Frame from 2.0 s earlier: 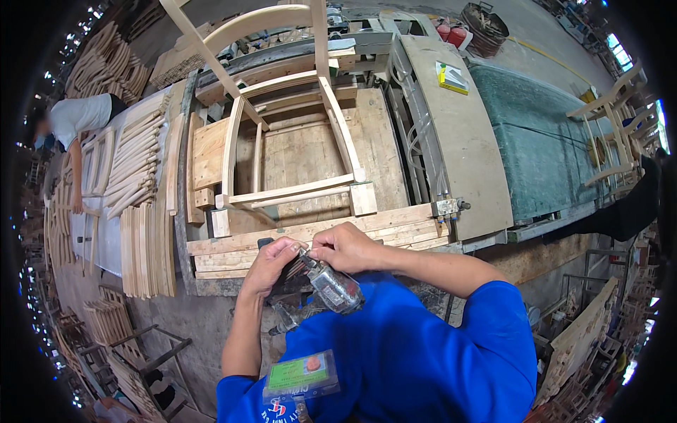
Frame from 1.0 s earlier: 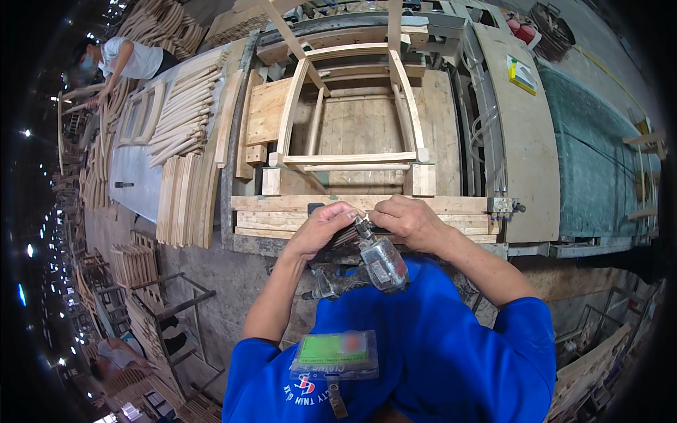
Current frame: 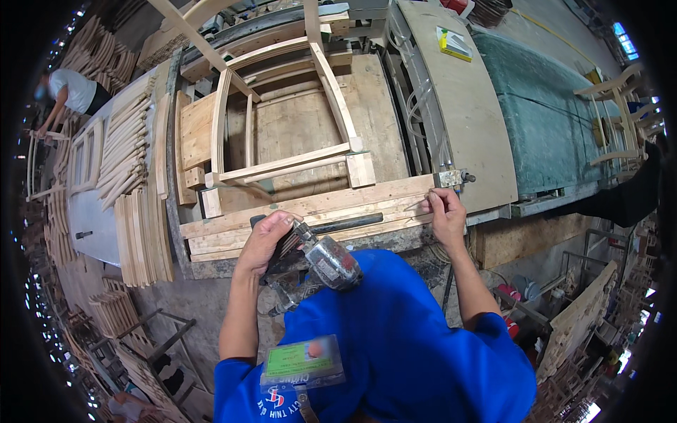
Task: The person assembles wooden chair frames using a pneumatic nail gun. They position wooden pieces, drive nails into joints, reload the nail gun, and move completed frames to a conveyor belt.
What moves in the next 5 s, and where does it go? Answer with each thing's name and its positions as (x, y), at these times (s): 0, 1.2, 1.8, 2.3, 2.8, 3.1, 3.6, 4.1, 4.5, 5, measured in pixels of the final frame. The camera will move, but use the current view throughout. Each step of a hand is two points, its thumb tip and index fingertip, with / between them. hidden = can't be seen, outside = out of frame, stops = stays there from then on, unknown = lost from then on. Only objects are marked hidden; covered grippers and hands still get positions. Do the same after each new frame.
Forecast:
pneumatic nail gun: (324, 262) (314, 250) (314, 238) (321, 229) (294, 198) (297, 166) (214, 233) (207, 248) (268, 303) (219, 264)
grey strip of nails: hidden hidden hidden (469, 38) (435, 59) (391, 91) (228, 245) (193, 255) (173, 285) (187, 260)
left hand: (290, 218)/(300, 222) (286, 216)/(298, 220) (286, 218)/(298, 226) (291, 206)/(300, 215) (239, 174)/(256, 172) (193, 126)/(227, 118) (216, 268)/(214, 249) (199, 281)/(204, 275) (170, 285)/(172, 283) (183, 260)/(185, 249)
right hand: (428, 194)/(424, 195) (439, 119)/(440, 108) (454, 52)/(451, 50) (473, 36)/(474, 32) (391, 218)/(375, 229) (328, 244)/(304, 245) (225, 237)/(215, 225) (215, 262)/(203, 237) (287, 316)/(282, 319) (228, 283)/(247, 267)

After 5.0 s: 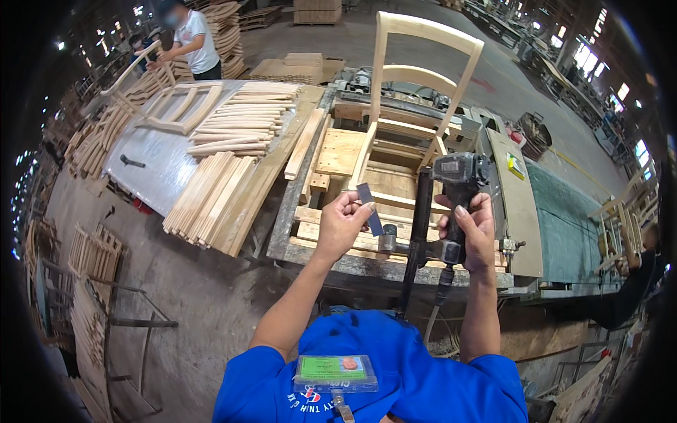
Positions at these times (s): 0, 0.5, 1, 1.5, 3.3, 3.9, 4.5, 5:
pneumatic nail gun: (452, 199) (442, 201) (448, 190) (427, 202) (420, 157) (431, 153) (432, 153) (427, 156)
left hand: (372, 205)/(370, 202) (406, 204)/(401, 208) (421, 192)/(424, 197) (391, 194)/(393, 212) (395, 148)/(410, 157) (406, 151)/(413, 156) stops
right hand: (459, 208)/(472, 204) (447, 211)/(460, 204) (457, 196)/(460, 177) (437, 202)/(433, 188) (424, 164)/(427, 151) (420, 163)/(423, 158) (417, 163)/(421, 159) (423, 169)/(423, 163)

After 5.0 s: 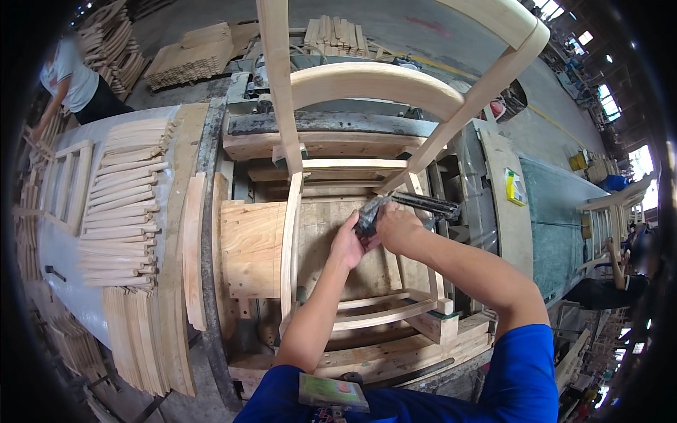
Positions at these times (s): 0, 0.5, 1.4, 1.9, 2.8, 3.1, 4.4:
pneumatic nail gun: (394, 208) (342, 183) (337, 174) (336, 173) (346, 292) (334, 308) (337, 272)
left hand: (356, 210)/(372, 214) (315, 203)/(335, 193) (313, 193)/(331, 182) (314, 193)/(331, 183) (340, 315)/(349, 313) (323, 323)/(328, 325) (342, 287)/(336, 281)
right hand: (388, 236)/(388, 218) (350, 220)/(338, 207) (350, 212)/(341, 201) (348, 210)/(339, 199) (363, 281)/(349, 288) (348, 287)/(330, 302) (335, 266)/(346, 269)

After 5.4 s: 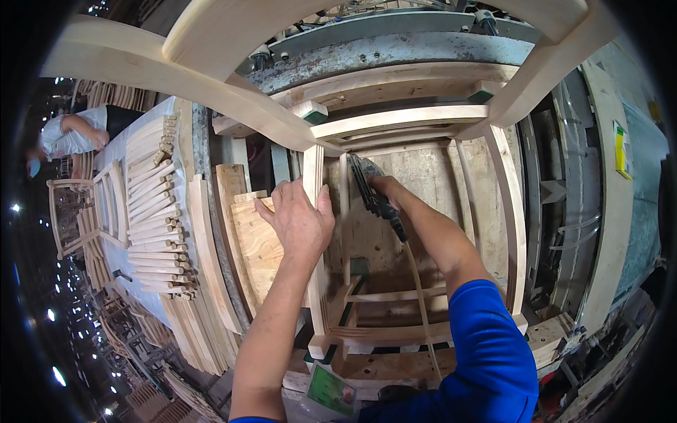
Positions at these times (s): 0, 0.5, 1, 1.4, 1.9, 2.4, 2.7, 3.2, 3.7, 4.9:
pneumatic nail gun: (374, 188) (377, 198) (372, 258) (372, 259) (404, 239) (441, 183) (440, 181) (439, 180) (435, 176) (452, 225)
right hand: (363, 178)/(363, 188) (370, 190)/(386, 198) (373, 257)/(378, 246) (370, 260)/(373, 247) (391, 231)/(396, 238) (442, 166)/(431, 183) (441, 166)/(432, 182) (446, 165)/(434, 177) (436, 161)/(419, 168) (454, 245)/(452, 238)

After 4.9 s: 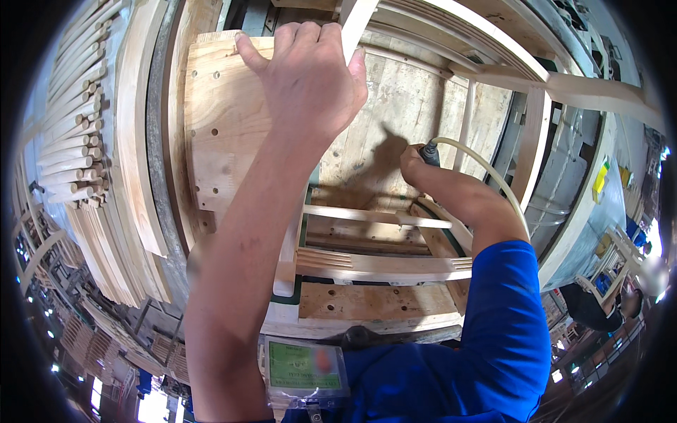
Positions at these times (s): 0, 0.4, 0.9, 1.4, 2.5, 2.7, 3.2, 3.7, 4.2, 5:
pneumatic nail gun: (426, 154) (429, 154) (457, 213) (574, 276) (541, 279) stops
wooden chair frame: (444, 85) (444, 85) (444, 85) (444, 85) (444, 85) (444, 85) (523, 31) hidden hidden (613, 378)
left hand: (354, 56)/(338, 39) (357, 52)/(340, 38) (344, 55)/(326, 18) (307, 153)/(284, 89) (293, 168)/(262, 117) (321, 158)/(294, 101) (333, 151)/(316, 104) (399, 338)/(402, 283) unknown
right hand: (419, 175)/(417, 167) (423, 175)/(419, 165) (498, 236)/(506, 209) (566, 291)/(574, 289) (545, 298)/(548, 292) (506, 203)/(507, 194) (520, 204)/(521, 204) (575, 310)/(575, 307) outside (549, 387)/(547, 386)

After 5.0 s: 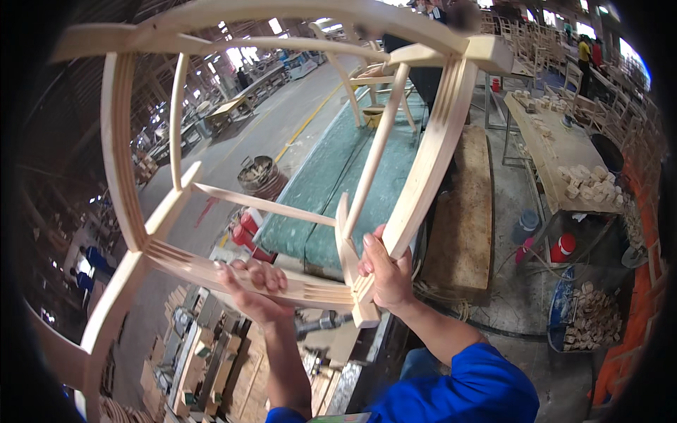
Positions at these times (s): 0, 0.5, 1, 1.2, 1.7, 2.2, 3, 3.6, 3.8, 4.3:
wooden chair frame: (222, 159) (295, 146) (296, 143) (308, 143) (304, 178) hidden hidden hidden hidden hidden
left hand: (218, 268)/(241, 267) (308, 204)/(314, 214) (313, 189)/(313, 198) (291, 248)/(289, 247) outside outside outside unknown
right hand: (366, 240)/(373, 238) (384, 199)/(392, 195) (365, 170)/(371, 166) (361, 156)/(365, 156) (333, 153)/(336, 153) (311, 255)/(311, 248) outside unknown

